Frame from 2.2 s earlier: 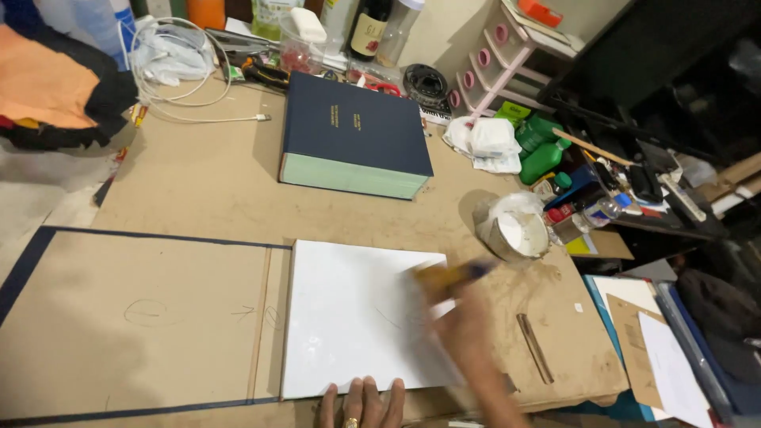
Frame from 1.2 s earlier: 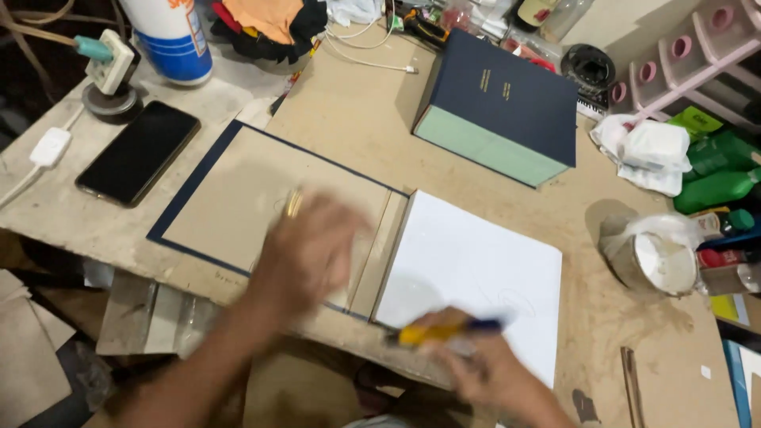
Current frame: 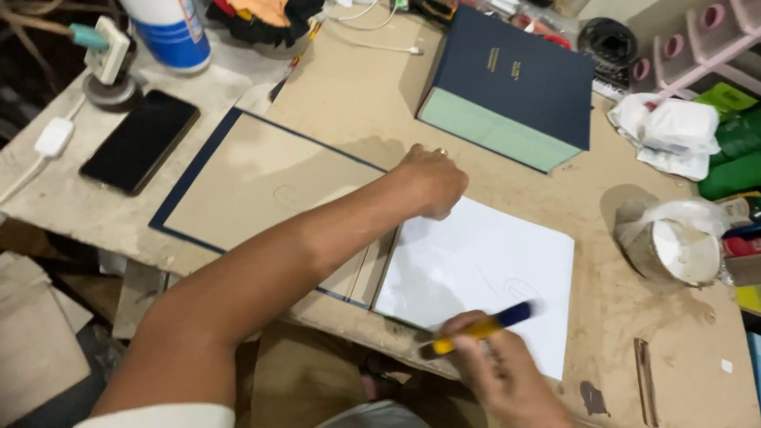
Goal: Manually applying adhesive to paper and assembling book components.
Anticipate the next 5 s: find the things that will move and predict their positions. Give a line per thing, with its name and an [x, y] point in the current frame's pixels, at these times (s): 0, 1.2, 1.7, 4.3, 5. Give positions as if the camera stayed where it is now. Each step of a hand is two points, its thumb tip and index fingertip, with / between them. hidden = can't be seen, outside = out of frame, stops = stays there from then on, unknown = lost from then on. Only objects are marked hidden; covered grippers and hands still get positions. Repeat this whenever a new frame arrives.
yellow-handled glue brush: [473, 332] [619, 335] [613, 366] [621, 228] [543, 244]
left hand: [434, 196]/[443, 200] [450, 224]/[454, 216] [460, 242]/[456, 215] [483, 379]/[466, 334] [479, 353]/[472, 332]
right hand: [469, 320]/[451, 327] [575, 331]/[550, 342] [571, 361]/[557, 368] [592, 233]/[594, 230] [537, 250]/[543, 262]

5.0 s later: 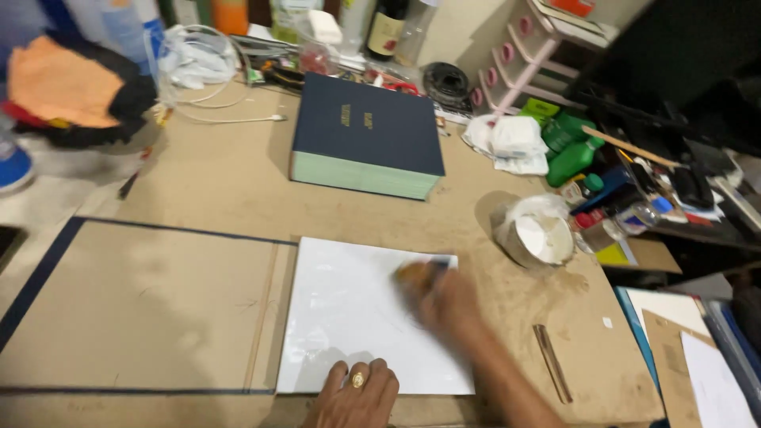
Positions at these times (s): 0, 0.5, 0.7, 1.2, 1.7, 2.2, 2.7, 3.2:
yellow-handled glue brush: [419, 273] [381, 219] [331, 329] [321, 240] [497, 249] [554, 297] [308, 362] [594, 317]
left hand: [391, 397]/[382, 377] [387, 384]/[379, 381] [384, 378]/[380, 376] [396, 381]/[387, 379] [408, 426]/[388, 379] outside/[391, 379] [303, 279]/[314, 284] [298, 290]/[311, 268]
right hand: [414, 280]/[423, 289] [377, 237]/[370, 230] [333, 324]/[326, 329] [318, 258]/[311, 260] [481, 256]/[490, 253] [518, 302]/[525, 302] [316, 390]/[301, 385] [595, 310]/[589, 305]

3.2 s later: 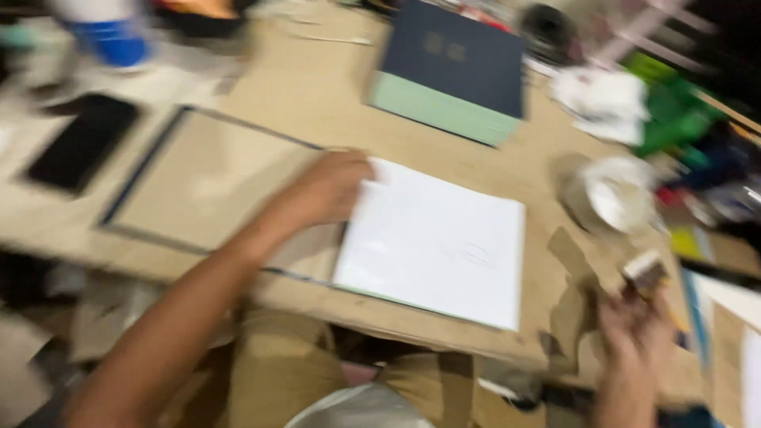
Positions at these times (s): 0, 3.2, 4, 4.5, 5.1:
yellow-handled glue brush: [652, 291] [626, 259] stops
thinner navy hardcover book with white endpapers: [369, 232] [347, 265] [379, 228] stops
left hand: [362, 201]/[377, 183] [280, 303]/[300, 277] [348, 294]/[344, 267] [348, 291]/[344, 266] [354, 291]/[342, 267]
right hand: [654, 285]/[649, 278] [490, 386]/[492, 343] [506, 333]/[511, 319] [508, 330]/[510, 318] [508, 328]/[515, 313]

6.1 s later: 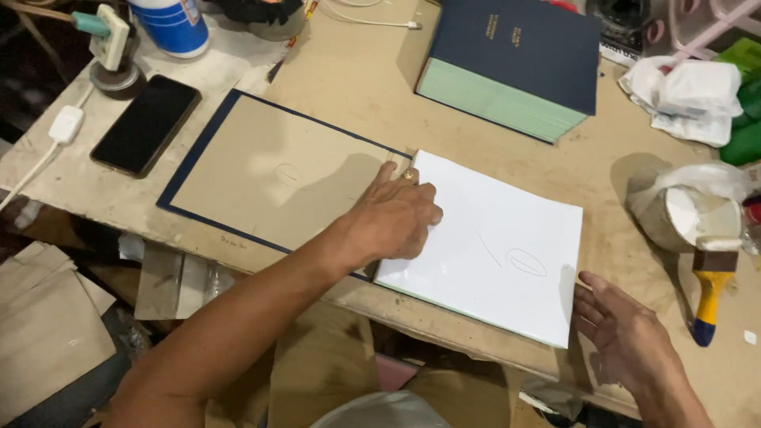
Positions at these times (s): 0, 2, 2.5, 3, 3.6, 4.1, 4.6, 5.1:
thinner navy hardcover book with white endpapers: [434, 244] [394, 214] [392, 216] [400, 203] [526, 191] [505, 214] [513, 229] [477, 151]
left hand: [410, 217]/[420, 231] [235, 107]/[247, 102] [232, 90]/[246, 80] outside/[350, 19] [469, 230]/[472, 154] [445, 290]/[463, 238] [435, 266]/[438, 215] [480, 180]/[455, 49]

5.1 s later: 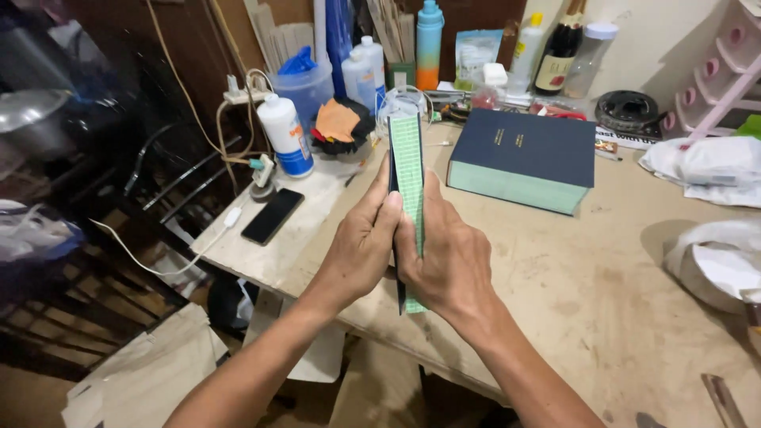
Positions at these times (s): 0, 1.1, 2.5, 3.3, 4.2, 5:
thinner navy hardcover book with white endpapers: [408, 190] [397, 173] [376, 228] [456, 288] [480, 233] [425, 249]
left hand: [395, 196]/[392, 149] [381, 189]/[380, 149] [371, 254]/[368, 257] [391, 321]/[407, 217] [453, 192]/[418, 166] [427, 199]/[362, 172]
right hand: [404, 215]/[420, 172] [386, 208]/[408, 164] [372, 275]/[393, 277] [501, 295]/[525, 256] [498, 260]/[541, 252] [516, 323]/[491, 248]

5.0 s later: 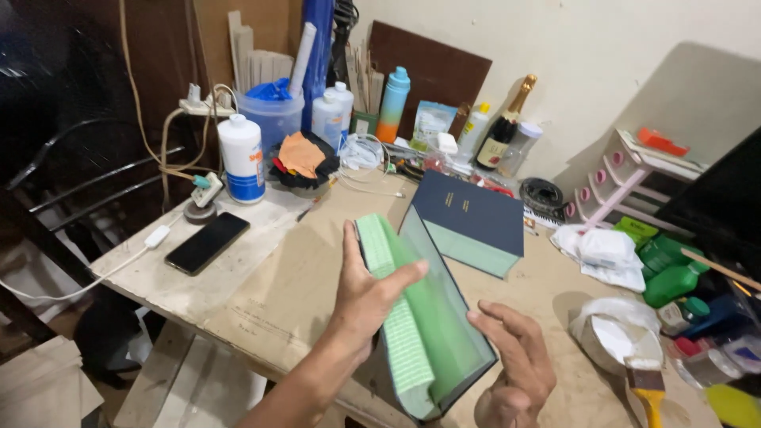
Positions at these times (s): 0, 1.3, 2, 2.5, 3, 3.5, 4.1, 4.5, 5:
thinner navy hardcover book with white endpapers: [414, 311] [425, 299] [492, 321] [449, 331] [446, 312] [431, 301] [412, 294] [406, 291] [399, 289]
left hand: [420, 262]/[345, 220] [432, 225]/[427, 157] [527, 248]/[524, 226] [421, 186]/[442, 189] [446, 199]/[458, 188] [438, 181]/[461, 212] [412, 168]/[444, 204] [402, 166]/[438, 197] [388, 166]/[437, 189]
right hand: [518, 401]/[476, 318] [476, 348]/[467, 343] [574, 292]/[519, 280] [590, 353]/[533, 360] [492, 296]/[489, 268] [412, 366]/[410, 338] [390, 407]/[400, 362] [414, 411]/[414, 374] [430, 292]/[424, 280]

